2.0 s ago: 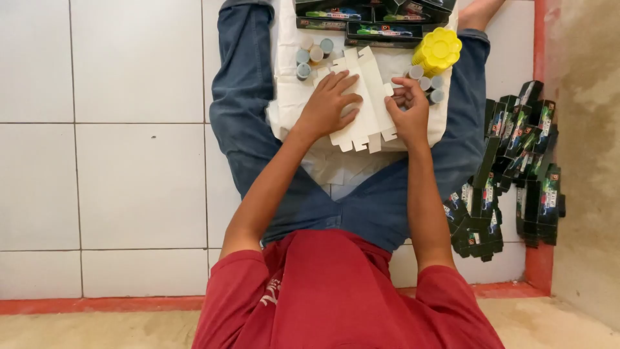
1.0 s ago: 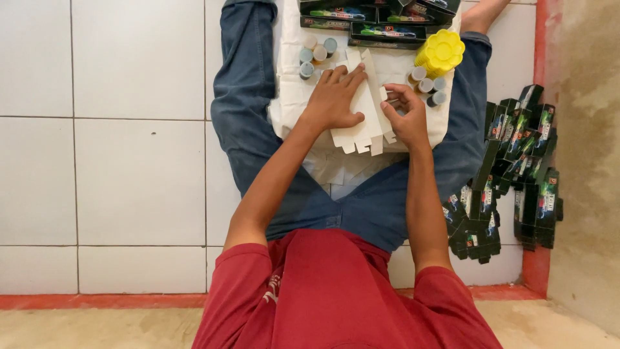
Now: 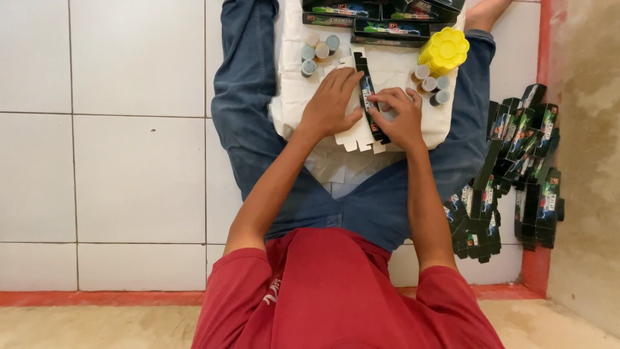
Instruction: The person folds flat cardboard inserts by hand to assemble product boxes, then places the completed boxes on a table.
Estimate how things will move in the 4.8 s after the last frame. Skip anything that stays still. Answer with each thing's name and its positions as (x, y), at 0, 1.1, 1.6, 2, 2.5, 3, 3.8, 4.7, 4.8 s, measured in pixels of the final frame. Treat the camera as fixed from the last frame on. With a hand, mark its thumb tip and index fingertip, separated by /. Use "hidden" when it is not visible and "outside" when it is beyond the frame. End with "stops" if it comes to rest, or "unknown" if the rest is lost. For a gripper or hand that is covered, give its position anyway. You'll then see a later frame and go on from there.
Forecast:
right hand: (366, 112)/(368, 98) (365, 90)/(364, 64) (363, 99)/(367, 80) (364, 102)/(366, 85) (365, 103)/(367, 84) (367, 115)/(372, 94) (366, 136)/(378, 109) (378, 142)/(381, 124) (380, 141)/(381, 125)

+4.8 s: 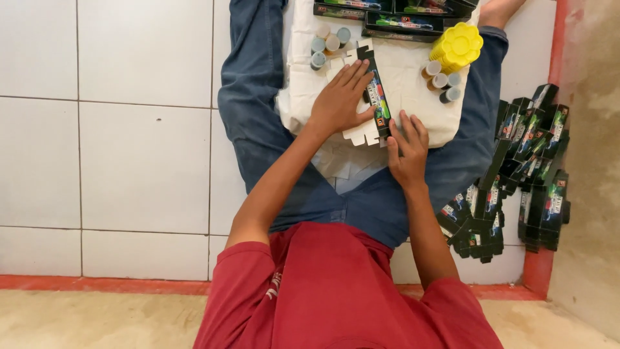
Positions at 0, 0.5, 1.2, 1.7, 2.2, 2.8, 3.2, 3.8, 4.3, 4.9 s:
left hand: (375, 105)/(369, 70) (375, 105)/(370, 71) (374, 101)/(370, 70) (378, 107)/(371, 74) (380, 107)/(373, 69) (376, 107)/(374, 62) (375, 106)/(384, 71) (378, 104)/(386, 70) (379, 104)/(377, 61) (379, 107)/(374, 63)
right hand: (388, 137)/(390, 120) (385, 121)/(387, 102) (374, 111)/(384, 86) (373, 119)/(384, 93) (377, 118)/(386, 101) (400, 110)/(399, 98) (399, 112)/(403, 91) (390, 114)/(395, 85) (387, 115)/(379, 98) (389, 106)/(383, 103)

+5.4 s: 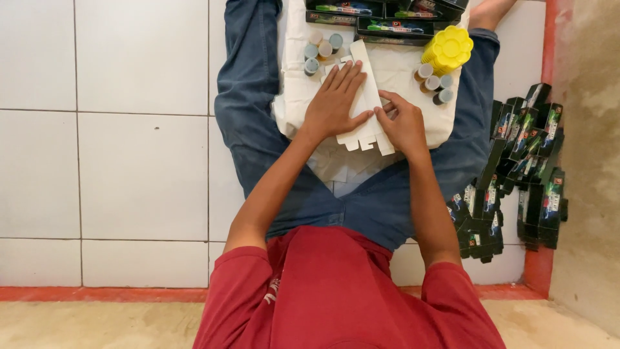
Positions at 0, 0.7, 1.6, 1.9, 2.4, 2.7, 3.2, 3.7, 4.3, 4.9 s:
right hand: (378, 112)/(380, 93) (370, 87)/(368, 63) (366, 92)/(368, 71) (365, 98)/(368, 78) (367, 101)/(370, 82) (367, 102)/(370, 85) (369, 104)/(373, 88) (369, 110)/(375, 92) (371, 112)/(377, 95) (373, 117)/(378, 102)

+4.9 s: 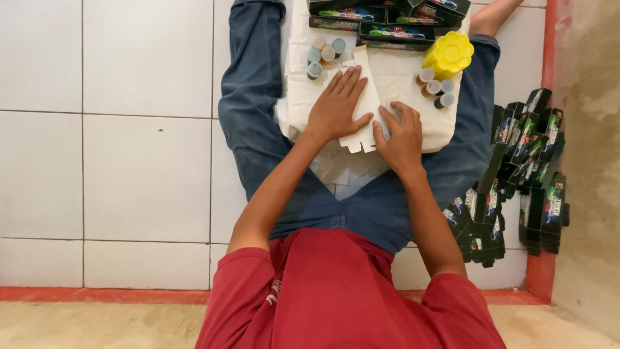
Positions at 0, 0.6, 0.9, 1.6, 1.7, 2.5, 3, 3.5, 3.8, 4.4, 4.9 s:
left hand: (373, 117)/(365, 79) (370, 113)/(362, 76) (371, 113)/(363, 76) (370, 113)/(362, 76) (370, 113)/(362, 76) (370, 113)/(363, 77) (371, 113)/(362, 76) (372, 112)/(372, 71) (374, 110)/(373, 71) (371, 115)/(362, 88) (365, 113)/(364, 94)
right hand: (375, 122)/(380, 107) (381, 131)/(382, 116) (381, 138)/(384, 121) (385, 142)/(386, 125) (386, 141)/(386, 127) (380, 125)/(383, 116) (375, 118)/(383, 99) (382, 114)/(380, 99) (384, 113)/(379, 99) (386, 115)/(390, 95) (399, 110)/(419, 82)

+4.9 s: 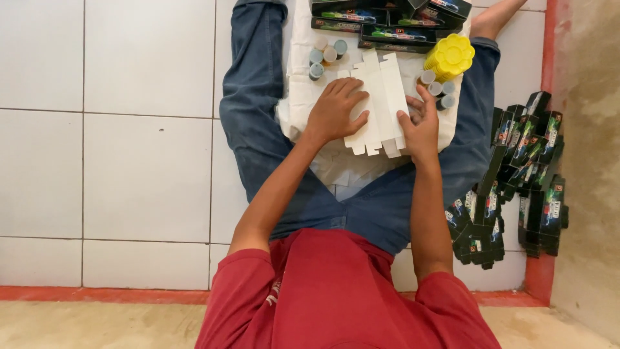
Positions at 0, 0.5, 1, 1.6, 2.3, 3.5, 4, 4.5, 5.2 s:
flat cardboard box blank, black printed outside and white inside: (374, 104) (377, 104) (371, 104) (362, 106) stops
left hand: (366, 113)/(366, 95) (364, 112)/(368, 95) (364, 112)/(369, 95) (360, 104)/(358, 87) (357, 100)/(363, 80) (362, 102)/(363, 79) (362, 102)/(363, 79) (362, 101)/(363, 78) (369, 109)/(366, 81)
right hand: (400, 110)/(420, 83) (419, 109)/(423, 93) (404, 106)/(396, 100) (370, 112)/(367, 103) (366, 117)/(364, 104) (365, 108)/(367, 85) (364, 119)/(368, 96) (369, 124)/(374, 104) (366, 130)/(378, 98)

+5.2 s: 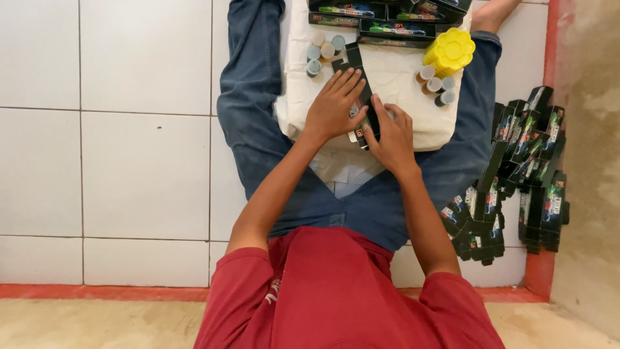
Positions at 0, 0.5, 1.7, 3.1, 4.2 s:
left hand: (368, 107)/(365, 78) (368, 106)/(363, 77) (367, 104)/(359, 72) (368, 104)/(360, 73) (374, 108)/(364, 62)
right hand: (365, 127)/(377, 96) (369, 125)/(376, 99) (373, 131)/(382, 107) (360, 139)/(378, 110) (393, 120)/(398, 108)

